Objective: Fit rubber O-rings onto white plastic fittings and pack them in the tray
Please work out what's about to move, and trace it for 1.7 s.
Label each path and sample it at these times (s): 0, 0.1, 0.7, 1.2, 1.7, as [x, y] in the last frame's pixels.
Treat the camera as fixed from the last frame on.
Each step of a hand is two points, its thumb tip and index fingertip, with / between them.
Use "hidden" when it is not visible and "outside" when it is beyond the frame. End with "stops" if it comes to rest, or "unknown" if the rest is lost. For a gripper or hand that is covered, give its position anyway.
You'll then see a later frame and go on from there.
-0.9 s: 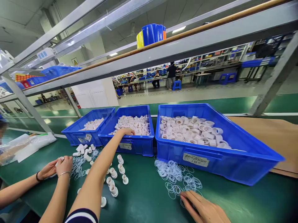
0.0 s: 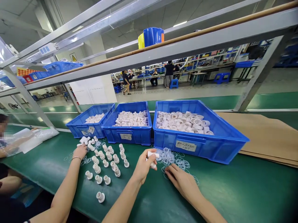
white plastic fitting: [153, 155] [157, 162] [168, 182] [166, 174] [165, 175]
white plastic fitting: [153, 166] [154, 171] [157, 179] stops
left hand: [157, 154]/[157, 152] [158, 160]/[155, 157] [171, 179]/[168, 178] [170, 178]/[168, 173] [169, 179]/[169, 172]
right hand: [168, 170]/[166, 173] [170, 169]/[168, 172] [170, 169]/[169, 174] [171, 169]/[171, 174] [170, 172]/[170, 179]

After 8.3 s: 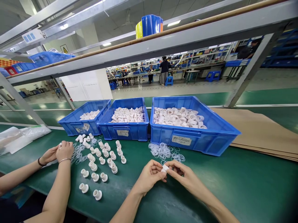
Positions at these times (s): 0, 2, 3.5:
left hand: [166, 172]/[163, 169] [115, 126]/[113, 124] [135, 121]/[133, 120]
right hand: [166, 168]/[164, 168] [170, 168]/[168, 169] [172, 170]/[168, 170]

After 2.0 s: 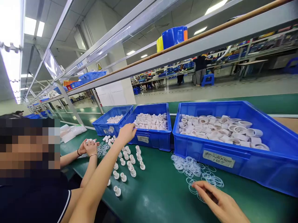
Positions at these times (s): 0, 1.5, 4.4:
left hand: [135, 131]/[133, 130] [155, 129]/[153, 127] [202, 197]/[199, 186]
right hand: [195, 188]/[194, 189] [201, 192]/[194, 191] [198, 186]/[199, 189]

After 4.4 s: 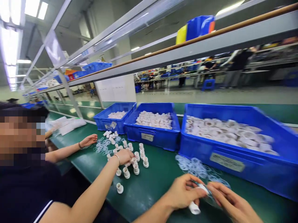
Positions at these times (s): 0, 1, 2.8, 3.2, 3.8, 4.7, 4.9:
white plastic fitting: [194, 208] [190, 203] hidden hidden [180, 178] [196, 187] [198, 191]
translucent rubber O-ring: [208, 193] [205, 183] hidden hidden hidden hidden hidden
translucent rubber O-ring: hidden hidden hidden hidden [196, 182] [200, 184] [200, 187]
left hand: [216, 199]/[208, 188] [205, 186]/[198, 185] [106, 156]/[104, 154] [136, 155]/[135, 158] [183, 172]/[184, 169] [203, 191]/[198, 178] [206, 198]/[202, 188]
right hand: [210, 187]/[208, 191] [208, 184]/[202, 182] unknown

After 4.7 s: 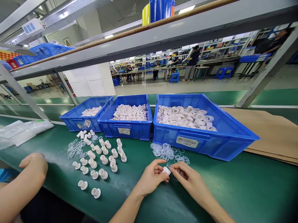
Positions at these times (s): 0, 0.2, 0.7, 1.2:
left hand: [171, 175]/[167, 162] [173, 180]/[171, 171] [169, 172]/[164, 169] [170, 174]/[167, 170]
right hand: [171, 168]/[171, 172] [171, 170]/[171, 177] [170, 171]/[172, 176] [171, 170]/[167, 167]

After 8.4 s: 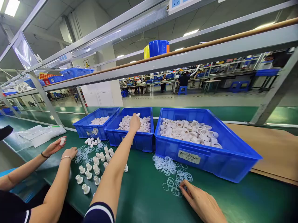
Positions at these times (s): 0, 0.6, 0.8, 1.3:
white plastic fitting: hidden [156, 165] [155, 166] [153, 174]
translucent rubber O-ring: hidden hidden [165, 186] [169, 182]
right hand: [182, 186]/[183, 191] [170, 191]/[164, 188] [168, 189]/[166, 194] [170, 184]/[171, 187]

